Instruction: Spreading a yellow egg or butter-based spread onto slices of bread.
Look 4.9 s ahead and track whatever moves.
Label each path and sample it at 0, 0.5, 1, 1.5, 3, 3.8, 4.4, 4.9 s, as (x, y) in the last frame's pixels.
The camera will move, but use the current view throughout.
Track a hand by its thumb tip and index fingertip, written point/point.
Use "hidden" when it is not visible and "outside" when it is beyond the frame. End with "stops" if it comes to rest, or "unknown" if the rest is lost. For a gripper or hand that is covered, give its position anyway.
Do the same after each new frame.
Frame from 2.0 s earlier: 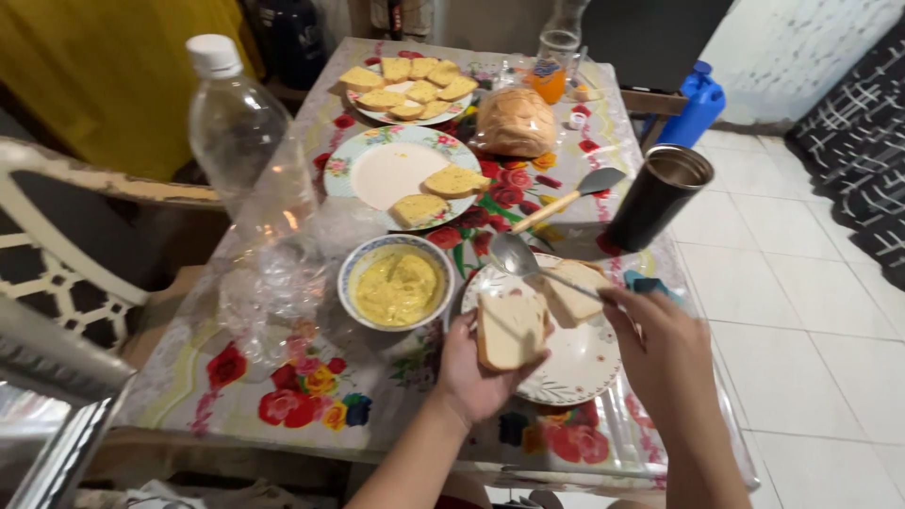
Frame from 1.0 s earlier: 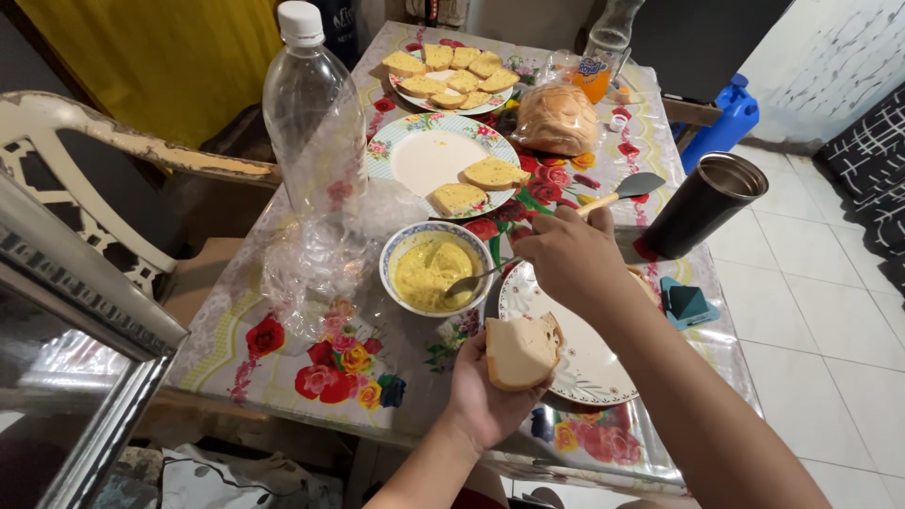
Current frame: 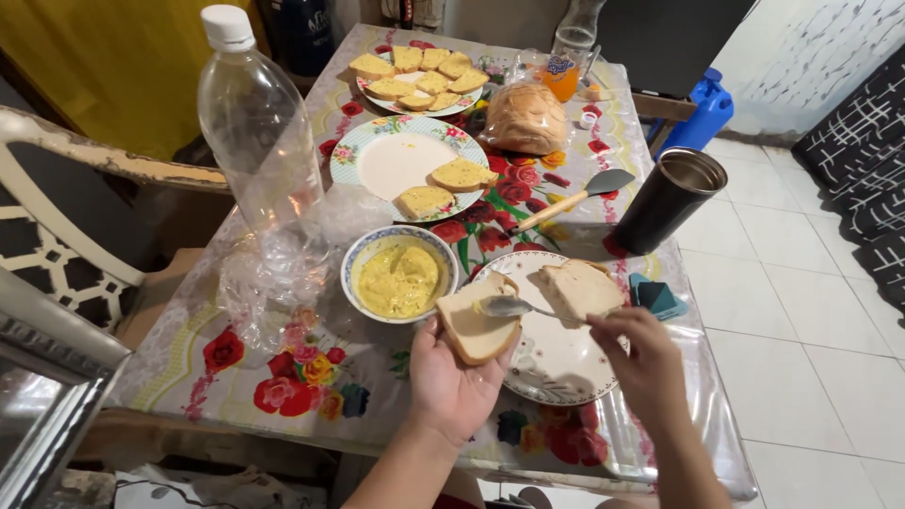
metal spoon: (539, 312) (559, 331) (567, 325) (537, 338) (537, 318) (540, 328) (570, 301) (567, 301)
slice of white bread: (478, 320) (486, 305) (478, 303) (479, 303) (505, 317) stops
left hand: (437, 312)/(477, 291) (441, 304)/(481, 278) (432, 300)/(468, 270) (437, 299)/(468, 267) (464, 300)/(499, 278) (452, 298)/(499, 280) stops
right hand: (593, 336)/(590, 322) (600, 366)/(600, 353) (620, 357)/(614, 342) (598, 368)/(593, 353) (595, 351)/(590, 341) (602, 358)/(599, 343) (633, 340)/(628, 329) (628, 338)/(626, 328)

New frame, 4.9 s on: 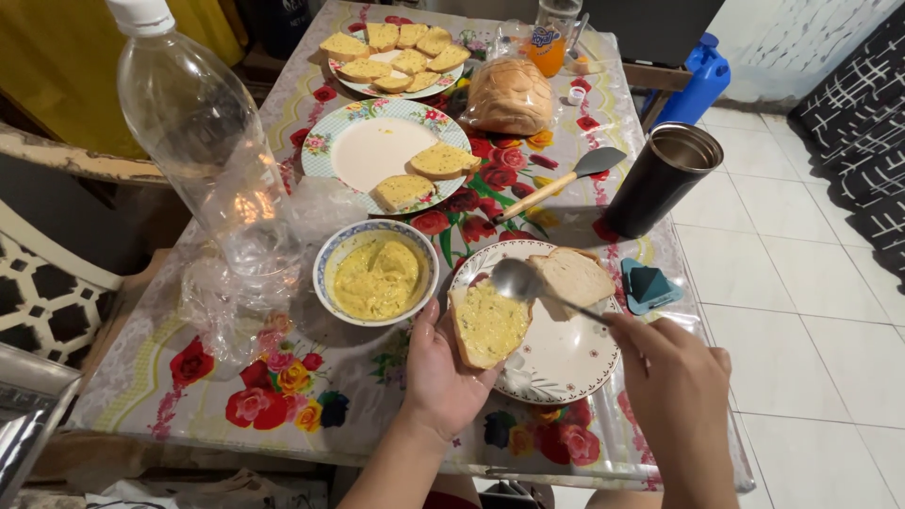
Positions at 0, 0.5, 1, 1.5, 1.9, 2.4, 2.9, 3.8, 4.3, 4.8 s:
metal spoon: (552, 297) (543, 320) (542, 322) (548, 303) (525, 262) (433, 259) (438, 266) (543, 323) (546, 327) (526, 313)
slice of white bread: (489, 322) (490, 335) (483, 335) (484, 339) (492, 341) (478, 341) (476, 336) (457, 312) (446, 311) (463, 319)
left hand: (432, 301)/(483, 281) (445, 307)/(492, 289) (438, 307)/(489, 277) (440, 314)/(487, 290) (451, 320)/(498, 301) (442, 325)/(486, 303) (439, 322)/(480, 303) (410, 302)/(456, 277) (392, 306)/(439, 276) (406, 310)/(452, 282)
right hand: (616, 335)/(614, 323) (608, 345)/(608, 342) (607, 350)/(607, 341) (608, 337)/(607, 330) (589, 284)/(585, 271) (492, 259)/(474, 248) (485, 248)/(479, 248) (587, 342)/(585, 323) (604, 350)/(599, 340) (592, 344)/(591, 326)

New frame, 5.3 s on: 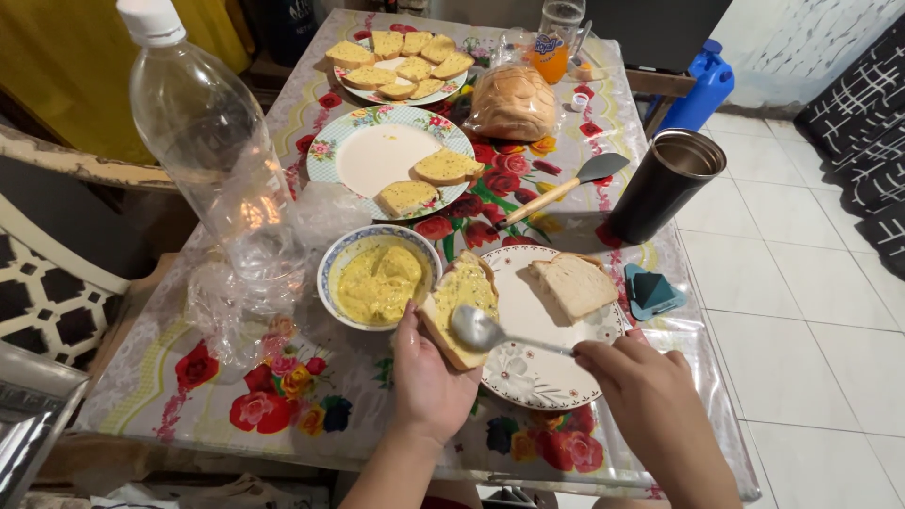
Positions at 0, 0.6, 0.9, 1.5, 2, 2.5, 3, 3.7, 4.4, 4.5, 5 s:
metal spoon: (515, 339) (507, 325) (524, 346) (521, 337) (531, 348) (542, 344) (535, 320) (554, 303) (532, 341) (529, 327) (536, 338)
slice of white bread: (461, 310) (477, 319) (471, 315) (448, 312) (446, 309) (463, 307) (482, 316) (493, 331) (499, 324) (512, 334) (496, 324)
left hand: (409, 303)/(451, 273) (427, 303)/(471, 283) (425, 301)/(468, 277) (421, 307)/(421, 270) (415, 307)/(412, 270) (416, 298)/(452, 263) (430, 303)/(475, 282) (441, 300)/(494, 286) (447, 302)/(494, 291) (460, 307)/(514, 300) (450, 303)/(500, 289)
right hand: (586, 365)/(584, 353) (576, 354)/(579, 341) (595, 373)/(593, 356) (591, 364)/(595, 349) (605, 376)/(595, 354) (613, 375)/(610, 352) (611, 354)/(613, 344) (622, 332)/(628, 316) (604, 363)/(605, 346) (600, 351)/(604, 339) (612, 363)/(614, 350)

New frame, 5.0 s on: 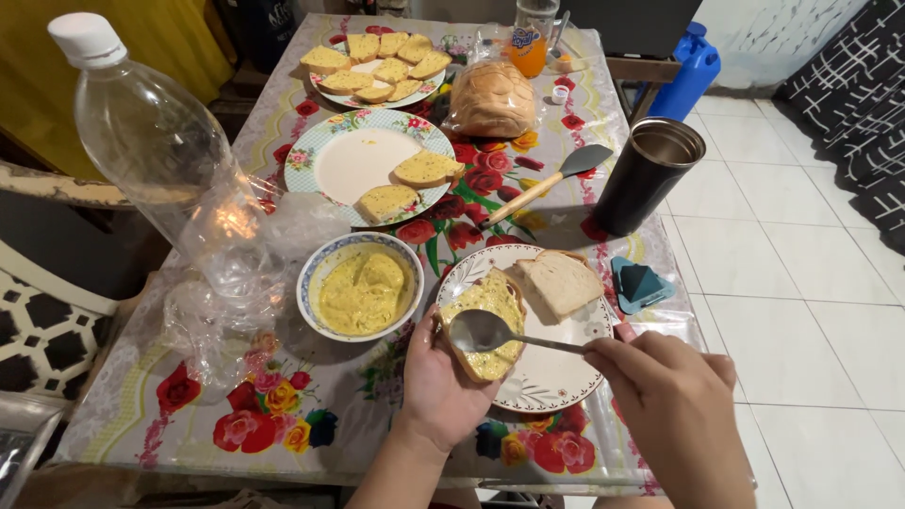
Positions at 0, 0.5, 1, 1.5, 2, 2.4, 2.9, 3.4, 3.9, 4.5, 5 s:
metal spoon: (522, 339) (558, 299) (571, 291) (584, 280) (569, 313) (560, 337) (558, 334) (580, 290) (551, 307) (570, 268) (580, 273)
slice of white bread: (482, 327) (489, 337) (492, 337) (489, 333) (476, 323) (468, 316) (479, 324) (493, 338) (492, 339) (499, 320) (504, 318)
left hand: (435, 308)/(485, 290) (438, 313)/(490, 297) (440, 312)/(497, 297) (438, 313)/(492, 297) (429, 306)/(481, 290) (419, 303)/(465, 281) (434, 309)/(482, 290) (445, 311)/(503, 300) (443, 309)/(495, 296) (449, 295)/(500, 282) (455, 295)/(507, 280)
right hand: (599, 361)/(600, 348) (630, 329)/(635, 321) (642, 328)/(646, 320) (651, 321)/(654, 316) (649, 346)/(652, 337) (635, 369)/(642, 358) (642, 361)/(644, 350) (649, 328)/(648, 322) (616, 342)/(620, 332) (629, 306)/(635, 304) (639, 313)/(644, 311)

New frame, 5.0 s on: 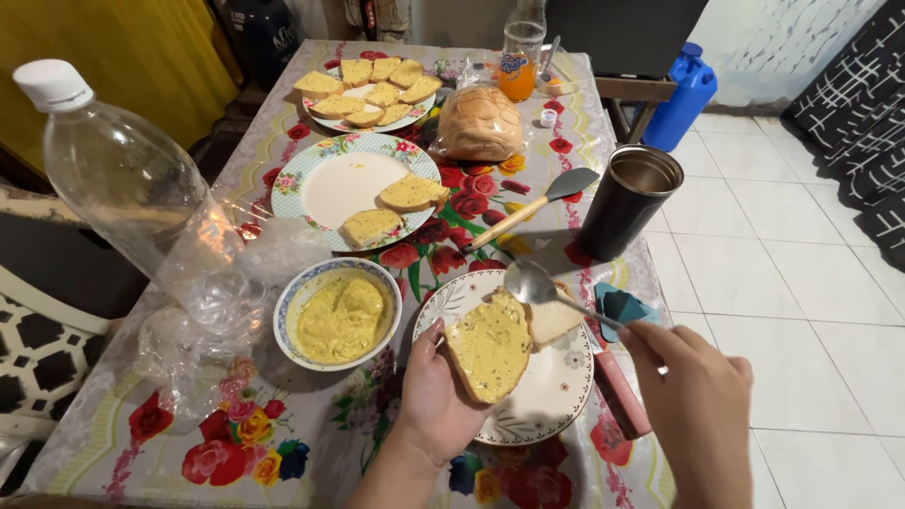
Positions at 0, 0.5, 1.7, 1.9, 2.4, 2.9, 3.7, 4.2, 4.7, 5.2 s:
metal spoon: (566, 300) (578, 294) (530, 192) (529, 194) (526, 203) (578, 249) (646, 325) (645, 343) (598, 332) (532, 326)
slice of white bread: (489, 345) (483, 328) (378, 154) (391, 147) (401, 152) stops
slice of white bread: (553, 317) (553, 317) (553, 317) (553, 317) (553, 317) (553, 317) (553, 319) (551, 326) (513, 287) (486, 325)
left hand: (440, 321)/(493, 306) (439, 309)/(488, 292) (347, 127)/(378, 133) (357, 115)/(383, 126) (372, 119)/(375, 141) (455, 201)/(458, 195) (535, 349)/(567, 292) (569, 340)/(555, 302) (489, 261)/(515, 267) (447, 282)/(501, 283)
right hand: (624, 341)/(630, 339) (639, 331)/(646, 330) (581, 209)/(589, 207) (579, 209)/(586, 211) (575, 218)/(582, 219) (627, 272)/(634, 273) (700, 364)/(711, 360) (696, 381)/(704, 378) (646, 369)/(649, 362) (575, 354)/(585, 349)

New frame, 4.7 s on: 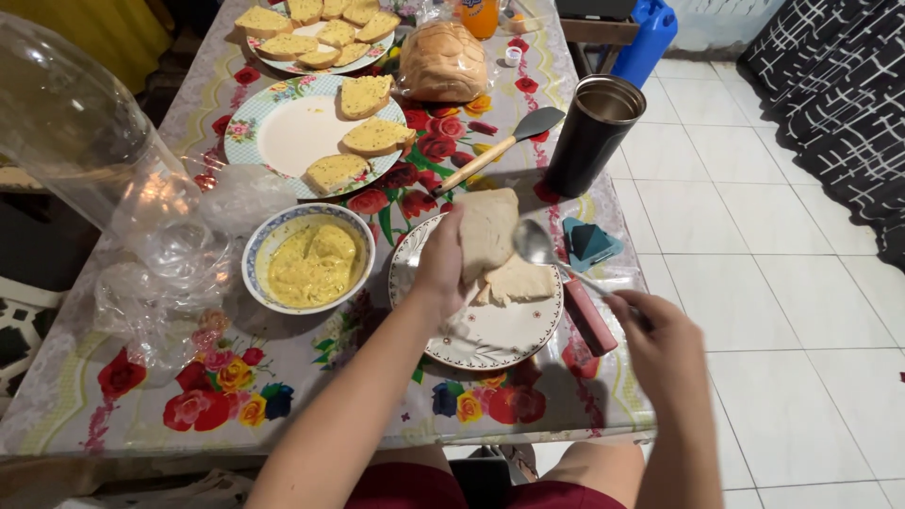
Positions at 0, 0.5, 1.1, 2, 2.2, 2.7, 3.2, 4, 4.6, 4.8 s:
metal spoon: (570, 270) (507, 268) (476, 219) (371, 264) (371, 264) (401, 226) (479, 272) (548, 263) (490, 291) (485, 302)
slice of white bread: (486, 232) (456, 270) (356, 271) (241, 290) (236, 292) (255, 291) (385, 301) (431, 299) (437, 279) (432, 276)
left hand: (461, 206)/(487, 211) (420, 227)/(475, 226) (310, 244)/(371, 223) (171, 279)/(237, 233) (167, 283)/(233, 237) (185, 285)/(248, 239) (324, 279)/(392, 256) (371, 271)/(431, 246) (380, 267)/(422, 223) (381, 261)/(417, 221)
right hand: (615, 301)/(618, 296) (549, 292)/(558, 287) (526, 244)/(528, 237) (419, 250)/(418, 255) (412, 246)/(414, 248) (456, 235)/(457, 232) (524, 295)/(513, 276) (592, 295)/(588, 282) (540, 327)/(542, 318) (540, 333)/(541, 318)

